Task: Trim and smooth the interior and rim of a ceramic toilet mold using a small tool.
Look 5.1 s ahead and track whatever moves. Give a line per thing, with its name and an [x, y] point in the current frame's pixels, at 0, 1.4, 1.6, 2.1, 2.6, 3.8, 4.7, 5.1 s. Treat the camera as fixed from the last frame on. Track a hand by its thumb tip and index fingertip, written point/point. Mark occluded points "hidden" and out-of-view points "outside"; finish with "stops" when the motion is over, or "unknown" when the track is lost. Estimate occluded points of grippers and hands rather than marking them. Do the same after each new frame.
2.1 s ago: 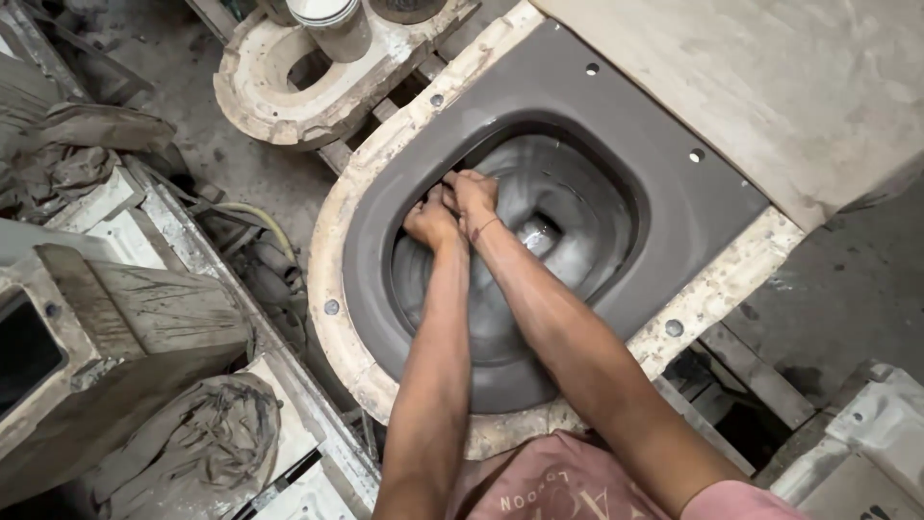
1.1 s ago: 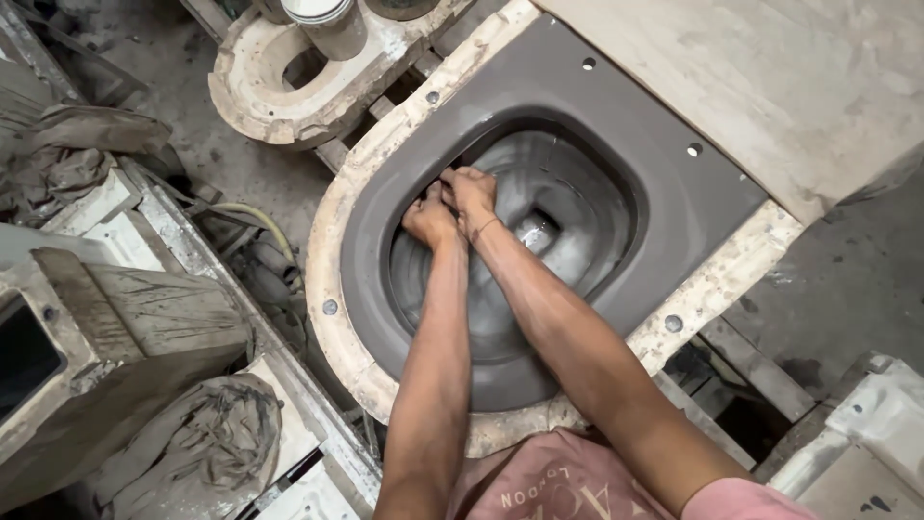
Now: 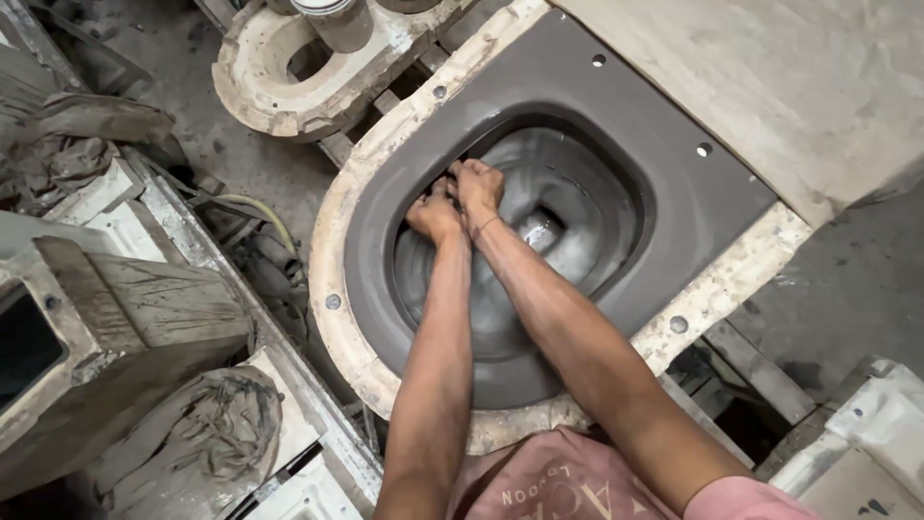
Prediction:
small metal trimming tool: hidden hidden hidden hidden [476, 208] [483, 284] [476, 311] [478, 314]
left hand: [442, 176]/[442, 180] [442, 178]/[438, 179] [443, 175]/[441, 175] [441, 179]/[441, 178] [467, 211]/[467, 198] [421, 160]/[422, 153] [545, 223]/[553, 217] [546, 228]/[557, 224]
right hand: [452, 162]/[454, 169] [456, 165]/[456, 166] [455, 159]/[463, 174] [456, 173]/[455, 173] [478, 215]/[480, 212] [505, 291]/[487, 278] [501, 315]/[481, 304] [499, 317]/[480, 308]

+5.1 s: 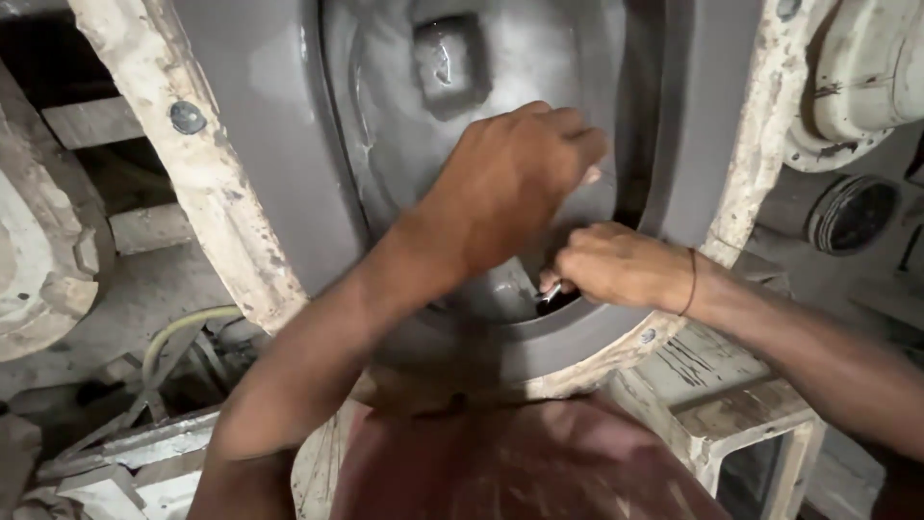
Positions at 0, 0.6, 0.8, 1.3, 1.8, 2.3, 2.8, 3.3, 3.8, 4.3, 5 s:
small metal trimming tool: [550, 293] [550, 280] [549, 284] [549, 287] [546, 292] [546, 296] [544, 298] [542, 302] [546, 320] [550, 329] [546, 341]
left hand: [569, 177]/[582, 159] [553, 204]/[570, 178] [550, 208]/[569, 179] [547, 215]/[568, 180] [546, 220]/[567, 193] [541, 230]/[562, 200] [544, 232]/[559, 199] [536, 226]/[564, 191] [536, 229]/[558, 210] [570, 231]/[576, 226] [582, 250]/[582, 244]
right hand: [574, 274]/[540, 282] [568, 261]/[546, 264] [564, 265]/[544, 267] [571, 277]/[558, 273] [572, 275]/[560, 276] [571, 289]/[554, 280] [571, 291]/[556, 286] [568, 295]/[550, 292] [565, 314]/[556, 307] [568, 326]/[557, 325] [566, 339]/[554, 330]

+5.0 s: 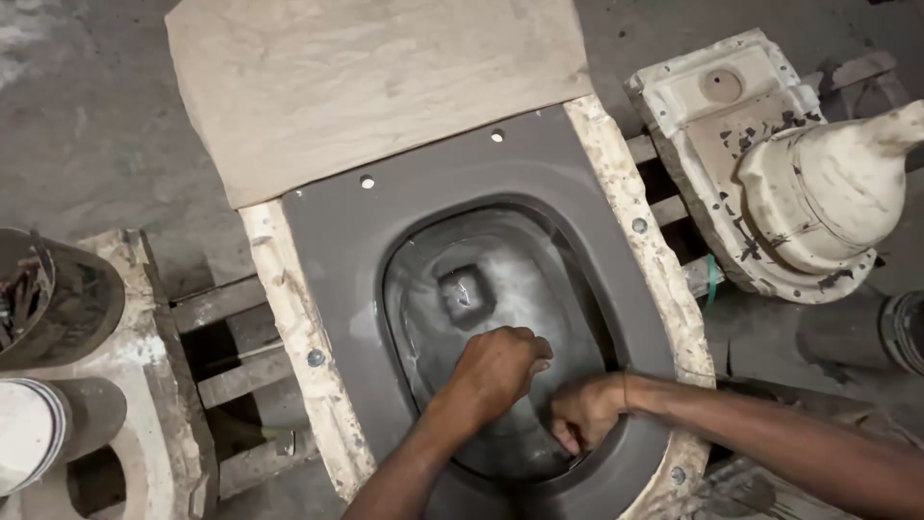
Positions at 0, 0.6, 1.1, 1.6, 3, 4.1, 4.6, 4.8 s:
small metal trimming tool: [573, 461] [572, 465] [574, 466] [570, 468] [572, 468] [526, 342] [527, 452] [483, 499]
left hand: [541, 363]/[541, 360] [543, 364]/[543, 359] [543, 369]/[543, 362] [542, 367]/[541, 360] [539, 366]/[540, 360] [531, 366]/[526, 332] [512, 470]/[505, 449] outside/[386, 517]
right hand: [589, 454]/[577, 450] [580, 456]/[572, 456] [587, 462]/[574, 460] [580, 464]/[569, 460] [582, 461]/[571, 458] [543, 345]/[535, 341] [537, 458]/[524, 443] outside/[494, 497]

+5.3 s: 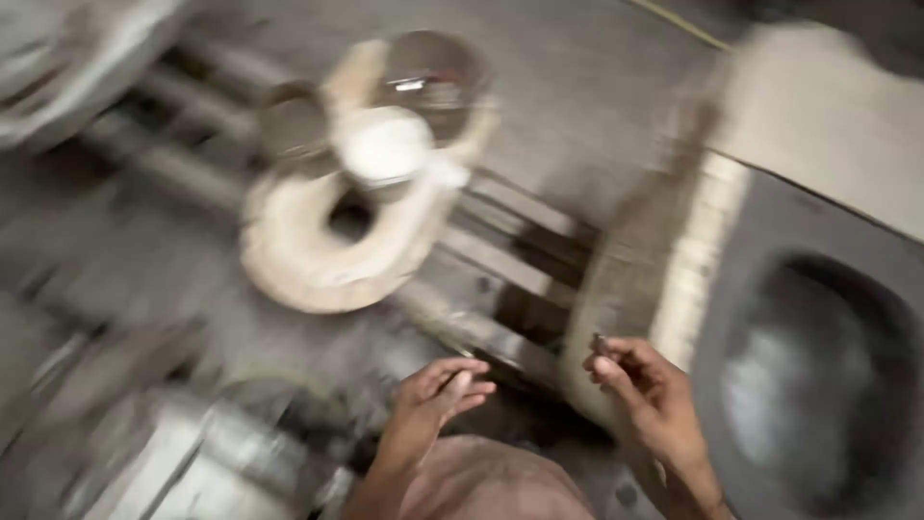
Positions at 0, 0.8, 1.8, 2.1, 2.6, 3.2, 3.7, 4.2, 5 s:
small metal trimming tool: [599, 345] outside outside outside outside [632, 423] [603, 383] stops
left hand: [454, 364]/[468, 357] outside outside outside outside [667, 416]/[656, 400] [631, 366]/[621, 362] [623, 357]/[612, 352] [622, 359]/[611, 354]
right hand: [591, 366]/[590, 349] outside outside outside outside [630, 434]/[626, 425] [601, 391]/[601, 387] [611, 386]/[609, 374] [606, 389]/[603, 377]

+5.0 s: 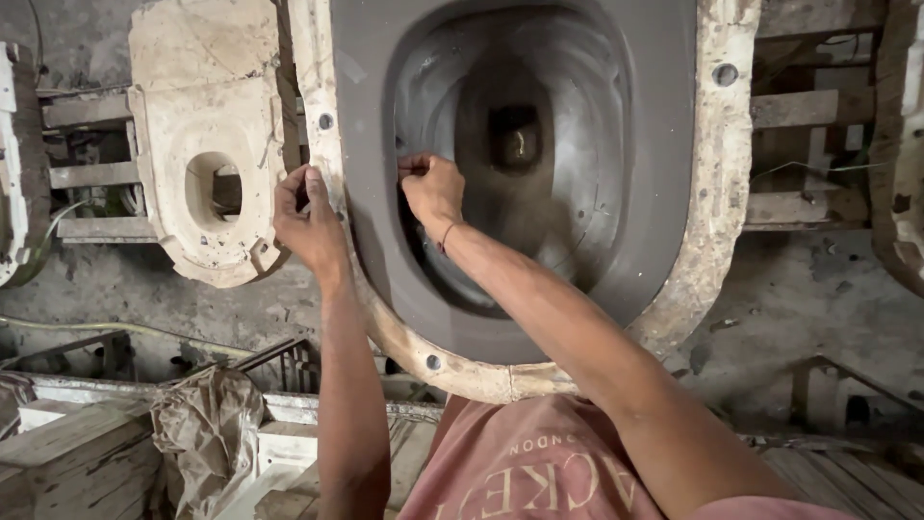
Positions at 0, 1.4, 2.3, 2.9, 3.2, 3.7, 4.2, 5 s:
right hand: [411, 179]/[402, 166] [400, 175]/[391, 165] [397, 177]/[391, 163] [401, 179]/[400, 167] [395, 180]/[395, 169] [390, 177]/[392, 167] [392, 173]/[394, 168] [397, 190]/[394, 183]

